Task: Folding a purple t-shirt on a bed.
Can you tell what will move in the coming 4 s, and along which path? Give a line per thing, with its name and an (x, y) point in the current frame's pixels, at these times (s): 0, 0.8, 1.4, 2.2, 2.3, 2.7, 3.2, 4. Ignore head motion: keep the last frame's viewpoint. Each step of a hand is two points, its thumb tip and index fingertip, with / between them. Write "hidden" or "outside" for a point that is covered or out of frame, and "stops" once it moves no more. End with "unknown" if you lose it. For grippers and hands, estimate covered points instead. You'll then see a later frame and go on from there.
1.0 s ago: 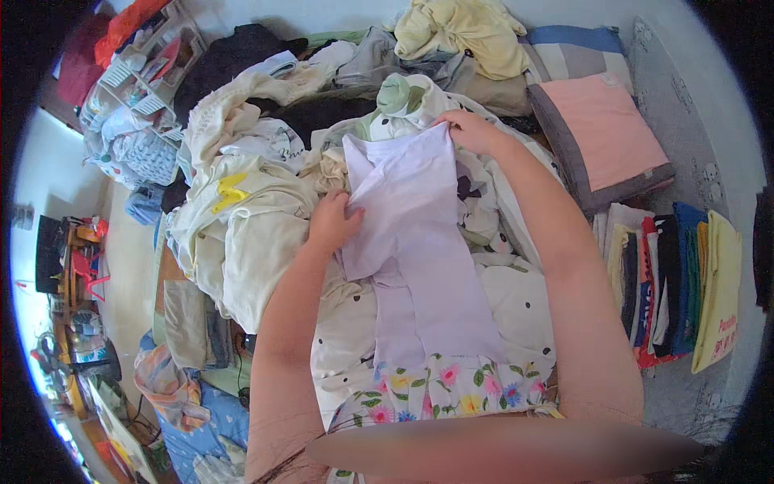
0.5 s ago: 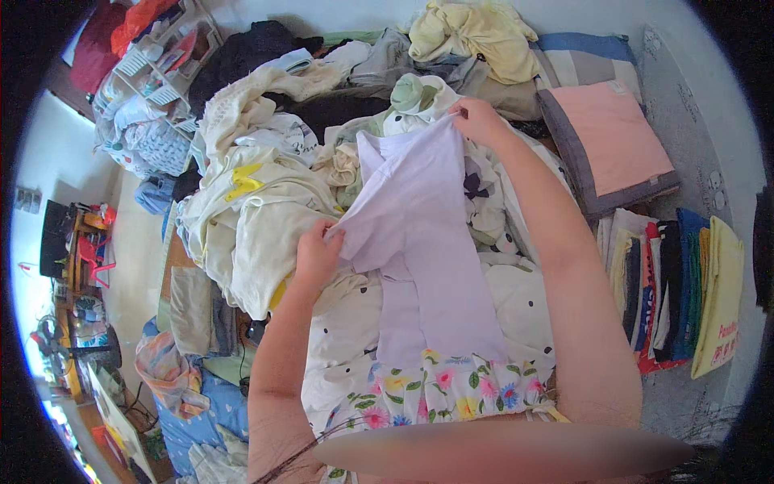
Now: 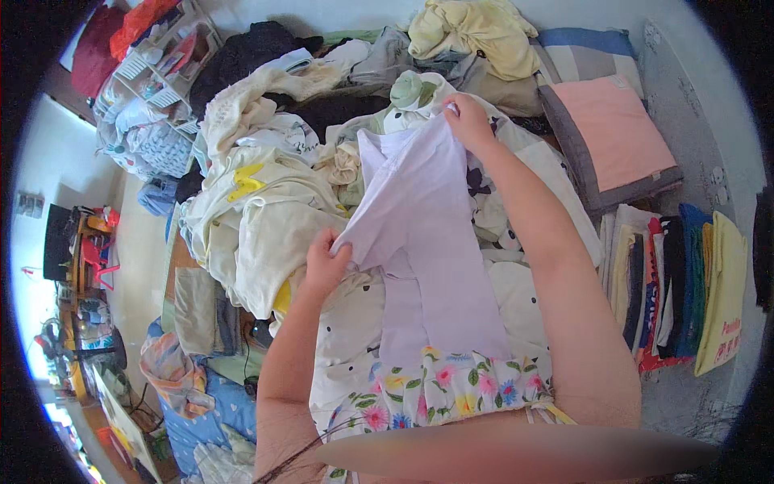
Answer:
left hand: (350, 243)/(343, 248) (422, 275)/(418, 262) (409, 283)/(395, 244) (401, 256)/(389, 246) (397, 250)/(384, 240) (385, 238)/(384, 235) (387, 239)/(373, 230) (415, 291)/(416, 256)
right hand: (444, 114)/(447, 100) (405, 225)/(407, 209) (459, 214)/(456, 213) (463, 228)/(469, 218) (460, 232)/(469, 219) (462, 242)/(467, 227) (455, 254)/(455, 252) (446, 180)/(463, 170)

